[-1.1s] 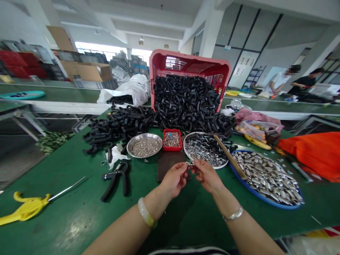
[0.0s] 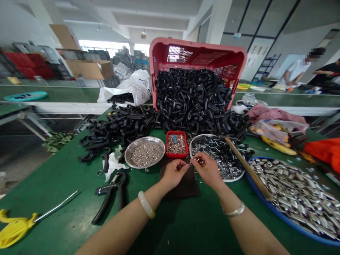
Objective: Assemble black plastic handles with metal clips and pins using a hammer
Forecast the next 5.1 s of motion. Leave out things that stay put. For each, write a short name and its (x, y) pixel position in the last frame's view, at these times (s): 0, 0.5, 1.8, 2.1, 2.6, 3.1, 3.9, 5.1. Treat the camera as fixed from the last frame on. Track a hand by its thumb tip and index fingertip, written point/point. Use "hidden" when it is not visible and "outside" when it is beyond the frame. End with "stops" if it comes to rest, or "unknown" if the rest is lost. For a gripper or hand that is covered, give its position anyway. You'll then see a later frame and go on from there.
black plastic handle: hidden hidden hidden (166, 139) (188, 178) (186, 177) (178, 179) (180, 176)
metal clip with eye bolt: (191, 163) (193, 165) (189, 175) (193, 172) (199, 165) (195, 166) (188, 162) (186, 159)
right hand: (192, 160)/(193, 158) (195, 163)/(196, 161) (189, 172)/(190, 173) (193, 168)/(195, 168) (198, 163)/(198, 161) (192, 167)/(193, 164) (211, 160)/(210, 160) (189, 164)/(185, 163)

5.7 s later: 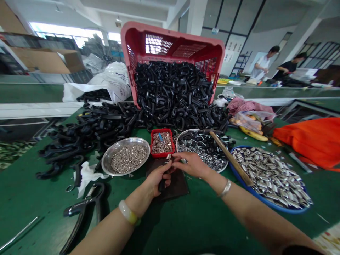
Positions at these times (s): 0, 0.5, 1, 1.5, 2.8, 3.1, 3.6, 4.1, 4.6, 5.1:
black plastic handle: (164, 180) (159, 179) (160, 181) (162, 172) (157, 171) (157, 174) (156, 174) (158, 169) (166, 170) (166, 175)
metal clip with eye bolt: (169, 158) (165, 157) (165, 154) (164, 159) (161, 156) (163, 157) (165, 158) (165, 157) (173, 164) (174, 168)
black-headed adjusting screw: hidden (193, 143) (167, 170) (164, 177) hidden (169, 161) (170, 162) (171, 166) (171, 169) (170, 174)
left hand: (171, 160)/(172, 164) (164, 159)/(168, 164) (160, 162)/(167, 169) (157, 166)/(166, 172) (166, 160)/(164, 164) (165, 159)/(165, 163) (167, 159)/(166, 164) (172, 162)/(168, 166) (173, 181)/(167, 167) (170, 184)/(166, 166)
right hand: (177, 159)/(175, 153) (191, 146)/(188, 142) (169, 176)/(166, 169) (166, 182)/(165, 176) (171, 159)/(173, 170) (169, 157)/(172, 166) (172, 160)/(173, 168) (172, 159)/(174, 175) (175, 165)/(173, 164) (178, 167)/(176, 167)

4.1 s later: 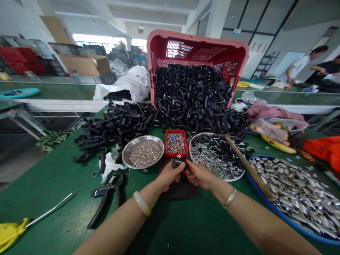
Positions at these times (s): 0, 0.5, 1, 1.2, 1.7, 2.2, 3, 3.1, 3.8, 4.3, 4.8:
wooden-handled hammer: (247, 165) (247, 165) (247, 165) (247, 165) (247, 165) (251, 162) (251, 162) (252, 163) (253, 163) (252, 163) (256, 169)
black plastic handle: (175, 167) (181, 170) (181, 175) (183, 173) (185, 170) stops
metal clip with eye bolt: (180, 157) (187, 166) (187, 170) (188, 168) (191, 167) stops
black-headed adjusting screw: (184, 167) (184, 170) (183, 175) stops
left hand: (187, 163)/(183, 167) (186, 182)/(180, 168) (182, 184)/(180, 167) (184, 181)/(180, 165) (177, 148)/(175, 147) (177, 146)/(175, 147) (189, 162)/(184, 163) (187, 161)/(184, 162) (188, 162)/(184, 162) stops
right hand: (188, 160)/(188, 177) (189, 167)/(186, 165) (191, 169)/(190, 169) (191, 168)/(191, 167) (241, 164)/(243, 160) (246, 169)/(247, 160) (246, 169)/(247, 162) (246, 169)/(248, 162) (250, 168)/(250, 161) (248, 164)/(247, 164) (250, 174)/(251, 168)

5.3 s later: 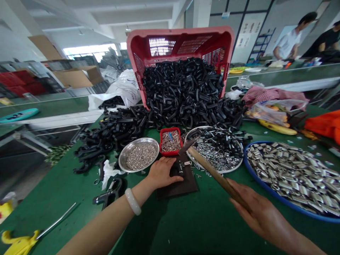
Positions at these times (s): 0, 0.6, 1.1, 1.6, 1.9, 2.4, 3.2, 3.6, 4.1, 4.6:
wooden-handled hammer: (220, 179) (215, 185) (234, 151) (241, 158) stops
black plastic handle: (175, 169) (174, 170) (174, 166) (178, 176) (178, 176) (173, 169) (182, 169) (185, 172) (185, 181) (185, 175)
black plastic hooked handle: hidden hidden hidden hidden (113, 149) (130, 143) (172, 147) (180, 150) (179, 162) (179, 168)
metal clip with eye bolt: (187, 164) (185, 163) (186, 160) (190, 157) (190, 159) (185, 151) (188, 150) (186, 154) (185, 161) (183, 163)
left hand: (183, 176)/(177, 160) (182, 177)/(174, 164) (188, 172)/(176, 157) (126, 143)/(125, 143) (119, 140)/(116, 142) (134, 137)/(139, 136) (175, 147)/(181, 151) (178, 146)/(183, 156) (180, 152)/(181, 161) (184, 156)/(182, 151)
right hand: (233, 199)/(225, 180) (231, 203)/(218, 182) (223, 160)/(225, 152) (184, 159)/(187, 161) (182, 160)/(186, 164) (178, 152)/(181, 153) (182, 151)/(185, 152) (181, 155)/(183, 154) (180, 163)/(180, 162) (183, 154)/(181, 158)

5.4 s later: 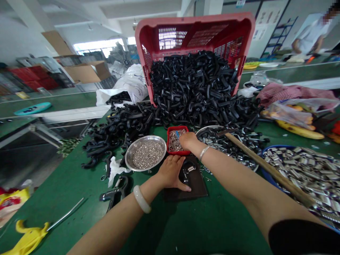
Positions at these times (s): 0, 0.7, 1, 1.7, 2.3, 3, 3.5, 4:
black plastic handle: (194, 167) (189, 165) (189, 165) (189, 165) (189, 165) (189, 165) (189, 166) (186, 168)
black plastic hooked handle: (181, 174) (174, 178) (174, 178) (174, 178) (174, 178) (174, 178) (179, 176) (178, 178)
left hand: (191, 194)/(186, 159) (179, 149)/(176, 147) (179, 149)/(177, 148) (181, 149)/(180, 148) (179, 150)/(179, 151) (181, 166)/(183, 167) (184, 167)/(184, 165) (190, 193)/(184, 167)
right hand: (180, 143)/(181, 143) (182, 143)/(182, 144) (195, 154)/(192, 158) (200, 164)/(196, 165) (201, 191)/(196, 188) (208, 183)/(204, 182) (199, 165)/(194, 162) (192, 165)/(190, 166)

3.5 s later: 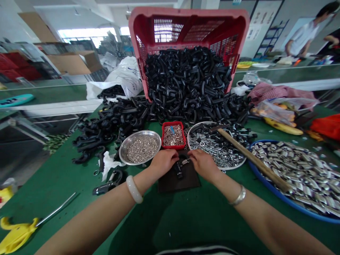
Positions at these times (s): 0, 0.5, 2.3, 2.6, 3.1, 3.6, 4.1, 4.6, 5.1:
wooden-handled hammer: (251, 157) (251, 157) (243, 164) (230, 180) (215, 180) (250, 163) (255, 156) stops
black plastic handle: (183, 158) (181, 160) (181, 159) (181, 159) (177, 160) (180, 159) (172, 180) (172, 179) (173, 177)
black plastic hooked handle: (173, 167) (172, 169) (173, 168) (174, 169) (172, 168) (174, 174) (165, 166) (171, 162) (171, 158)
left hand: (179, 159)/(179, 157) (184, 183)/(178, 159) (184, 180)/(177, 152) (183, 180)/(177, 152) (182, 181)/(176, 153) (182, 179)/(177, 159) (170, 145)/(175, 164) (172, 160)/(171, 150) (174, 159)/(171, 149)
right hand: (193, 157)/(188, 155) (187, 158)/(184, 158) (236, 165)/(234, 156) (233, 192)/(226, 171) (222, 191)/(209, 170) (243, 163)/(243, 151) (185, 155)/(182, 154) (183, 154)/(183, 154) (167, 132)/(172, 130)

